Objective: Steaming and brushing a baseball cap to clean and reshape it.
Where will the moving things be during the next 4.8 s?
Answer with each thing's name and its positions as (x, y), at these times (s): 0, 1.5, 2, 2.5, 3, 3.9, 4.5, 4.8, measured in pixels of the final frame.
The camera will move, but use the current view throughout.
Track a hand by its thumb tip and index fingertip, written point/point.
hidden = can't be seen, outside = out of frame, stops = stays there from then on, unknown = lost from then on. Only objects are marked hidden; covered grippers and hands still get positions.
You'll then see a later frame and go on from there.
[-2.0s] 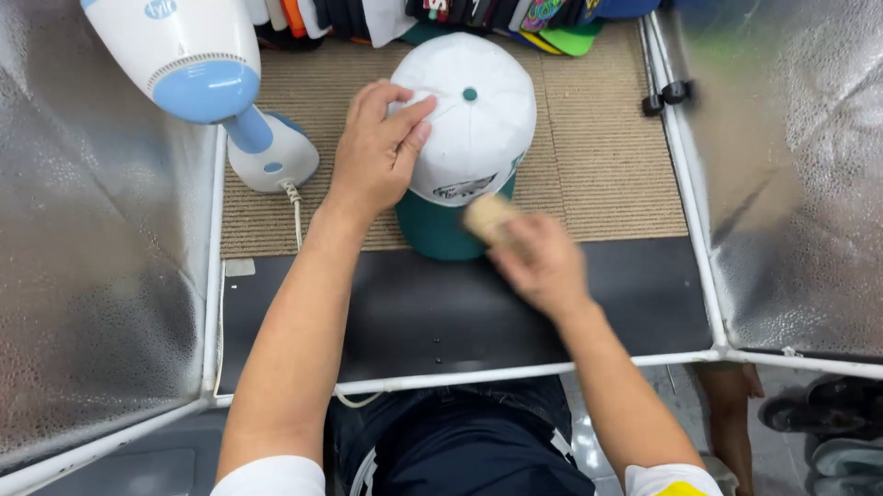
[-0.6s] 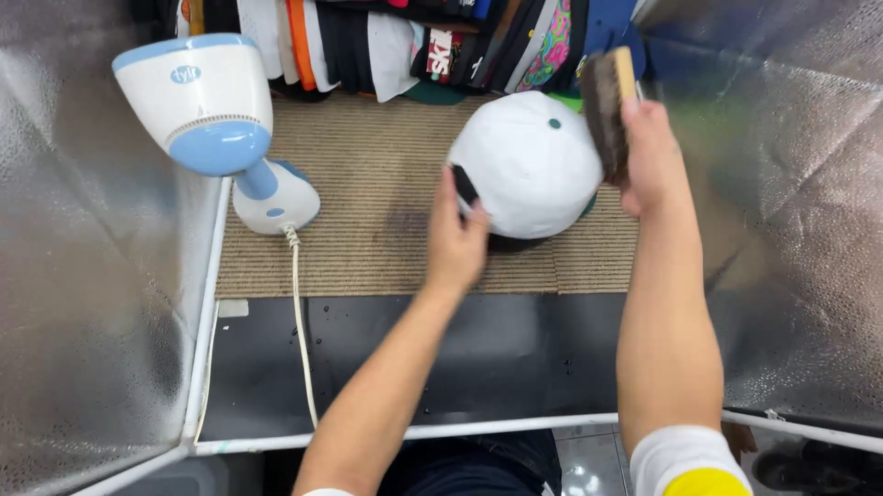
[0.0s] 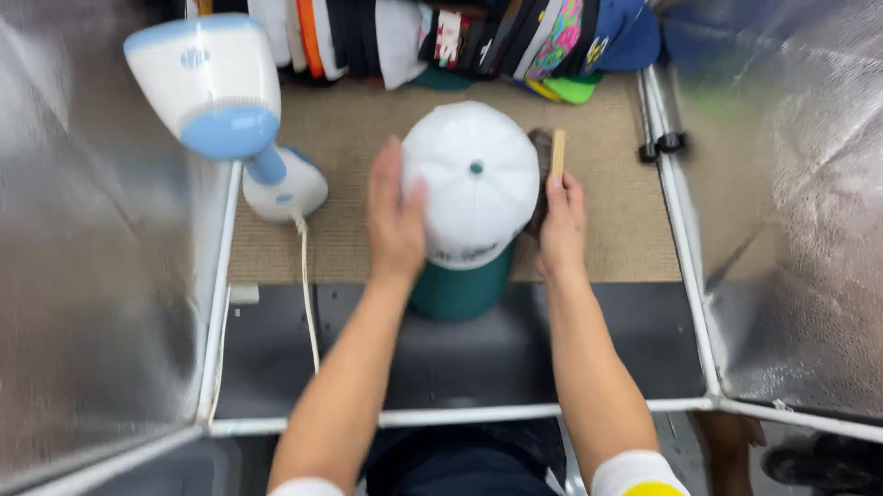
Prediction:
wooden brush with dark bristles: (546, 176) (592, 212) stops
left hand: (416, 180)/(398, 145) (414, 238)/(381, 231) (405, 177)/(397, 184) (411, 198)/(397, 206) (394, 185)/(384, 195) (422, 239)/(420, 244) (415, 228)/(414, 232) (419, 238)/(416, 228)
right hand: (554, 173)/(555, 170) (546, 193)/(518, 195) (533, 166)/(512, 182) (524, 177)/(516, 183) (544, 204)/(546, 172) (456, 248)/(491, 204) (485, 270)/(521, 233) (462, 257)/(509, 217)

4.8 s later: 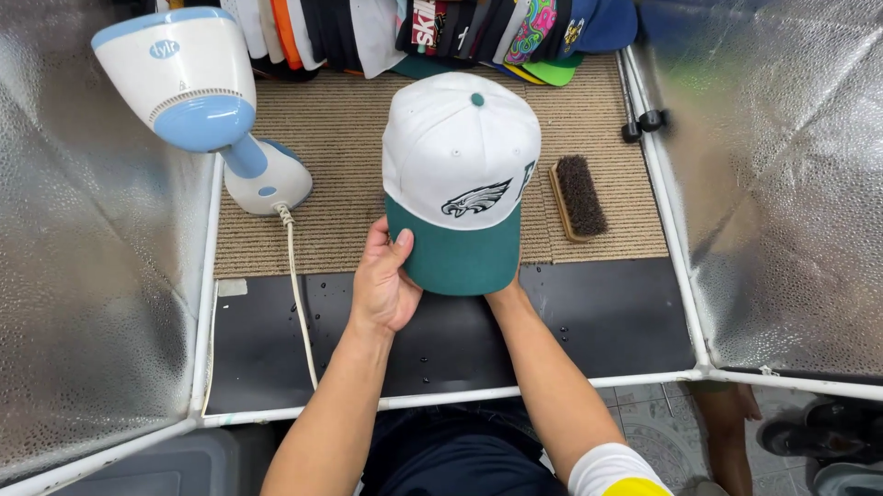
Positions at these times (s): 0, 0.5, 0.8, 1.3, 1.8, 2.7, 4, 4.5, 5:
white baseball cap with green brim: (459, 182) (460, 171) (454, 97) (373, 183) (379, 175) (435, 189) (424, 188) (447, 232) (437, 233)
wooden brush with dark bristles: (578, 197) (578, 197) (578, 197) (578, 197) (572, 181) (525, 271) (457, 234) (425, 250) (480, 239)
black cylindrical hat form: hidden hidden (475, 236) (547, 79) (534, 111) stops
left hand: (405, 232)/(403, 222) (403, 199)/(401, 204) (398, 158)/(389, 139) (325, 260)/(323, 242) (352, 256)/(338, 235) (369, 241)/(371, 227) (349, 256)/(344, 237) (378, 237)/(384, 216) (377, 200)/(389, 186)
right hand: (451, 250)/(498, 208) (437, 239)/(494, 196) (445, 241)/(505, 202) (502, 139)/(576, 130) (562, 186)/(597, 155) (504, 282)/(500, 258) (460, 257)/(471, 219) (429, 277)/(436, 239) (483, 270)/(490, 232)

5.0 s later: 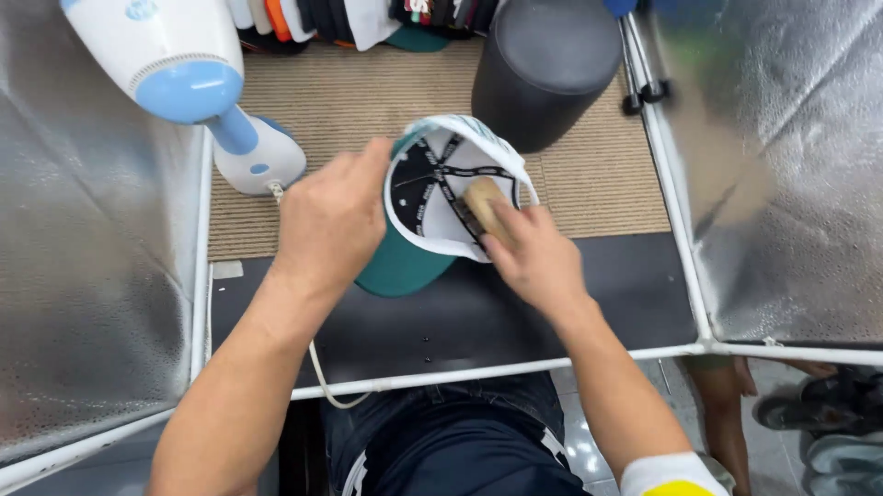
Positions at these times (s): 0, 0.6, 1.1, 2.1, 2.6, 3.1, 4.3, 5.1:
white baseball cap with green brim: (444, 200) (409, 145) (435, 225) (436, 222) (429, 220) (449, 237) (451, 241) (422, 211)
wooden brush with dark bristles: (487, 209) (581, 195) stops
left hand: (381, 165)/(393, 150) (370, 170)/(390, 152) (419, 265)/(398, 239) (421, 185)/(420, 160) (416, 176)/(404, 184) (388, 148)/(382, 155) (381, 176)/(388, 186) (377, 135)/(380, 149)
right hand: (488, 243)/(495, 204) (586, 171)/(597, 168) (503, 201)/(499, 165) (482, 182)/(478, 154) (483, 158)/(475, 149) (555, 137)/(502, 126) (496, 197)/(473, 178) (488, 124)/(492, 108)

